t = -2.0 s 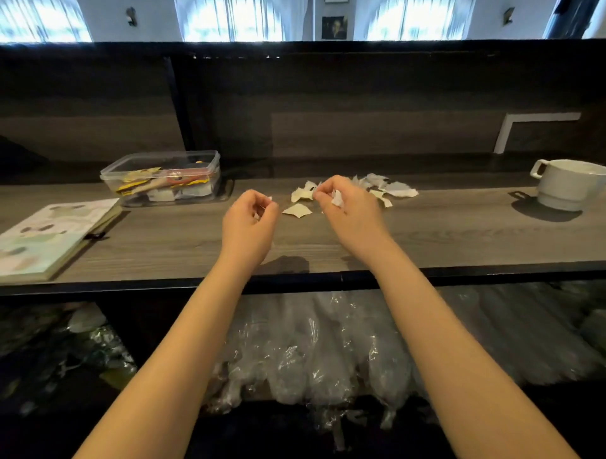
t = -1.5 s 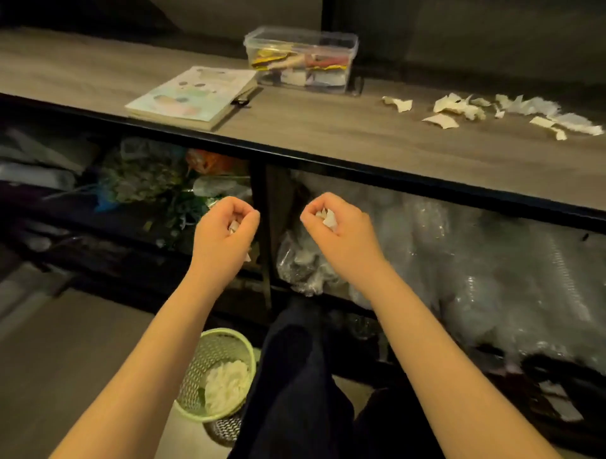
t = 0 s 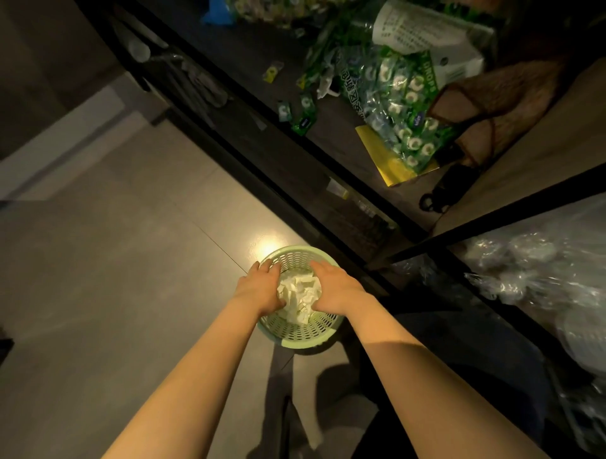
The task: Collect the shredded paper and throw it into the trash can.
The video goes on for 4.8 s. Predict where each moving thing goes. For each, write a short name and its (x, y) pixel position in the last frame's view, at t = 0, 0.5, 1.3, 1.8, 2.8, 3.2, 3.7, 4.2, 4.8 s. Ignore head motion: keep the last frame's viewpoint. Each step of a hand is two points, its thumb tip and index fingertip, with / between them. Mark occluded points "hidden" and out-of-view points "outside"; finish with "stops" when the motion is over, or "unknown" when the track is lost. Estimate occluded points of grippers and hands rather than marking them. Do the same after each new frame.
left hand: (286, 303)/(278, 261) (298, 290)/(287, 265) outside unknown
right hand: (312, 303)/(309, 258) (337, 290)/(337, 256) unknown

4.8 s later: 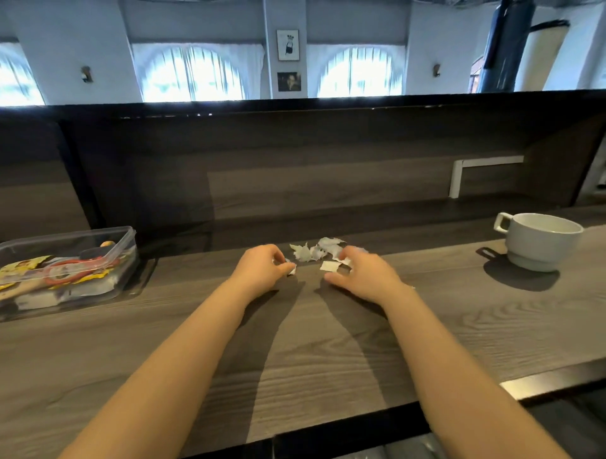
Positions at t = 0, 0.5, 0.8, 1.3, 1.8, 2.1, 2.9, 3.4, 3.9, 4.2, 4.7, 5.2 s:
flat cream paper scraps: (285, 266) hidden hidden hidden outside hidden hidden hidden hidden hidden hidden hidden
bunch of crumpled cream paper scraps: (331, 266) (330, 273) (337, 263) (241, 358) outside outside outside hidden hidden hidden hidden hidden
left hand: (293, 262)/(282, 259) (292, 262)/(286, 267) (279, 255)/(276, 264) (196, 278)/(191, 296) outside unknown
right hand: (325, 271)/(337, 256) (332, 266)/(332, 267) (332, 248)/(340, 257) (252, 240)/(261, 256) outside outside outside outside outside outside outside outside

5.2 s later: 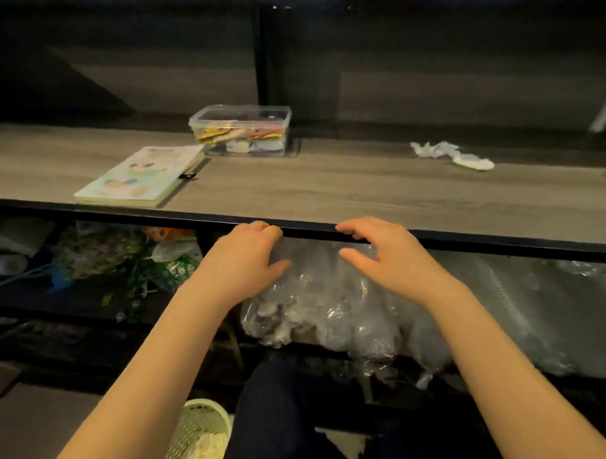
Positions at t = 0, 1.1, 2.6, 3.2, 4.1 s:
ragged grey-white paper scraps: (435, 150) (448, 143) (428, 140) (415, 122) (388, 88)
torn white paper scraps: (472, 162) (462, 155) (465, 131) hidden hidden
left hand: (291, 258)/(282, 229) (435, 155)/(439, 131) (419, 140)/(413, 141) (426, 151)/(416, 151) (391, 93)/(391, 102)
right hand: (340, 250)/(332, 227) (451, 164)/(451, 151) (460, 133)/(456, 141) (460, 128)/(460, 143) (434, 102)/(431, 111)

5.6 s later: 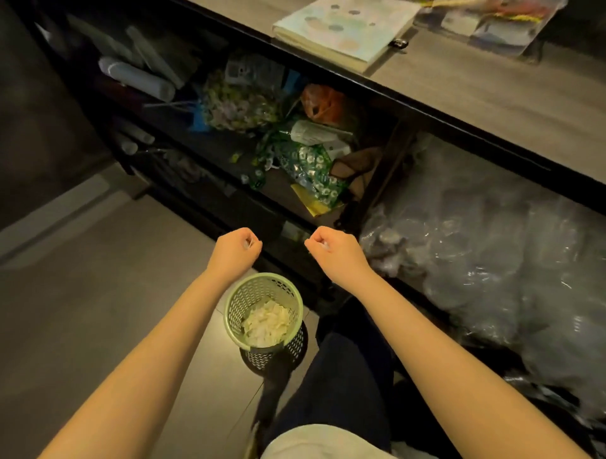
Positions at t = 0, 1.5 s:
left hand: (258, 240)/(256, 249) (258, 289)/(255, 285)
right hand: (307, 239)/(312, 252) (284, 279)/(282, 268)

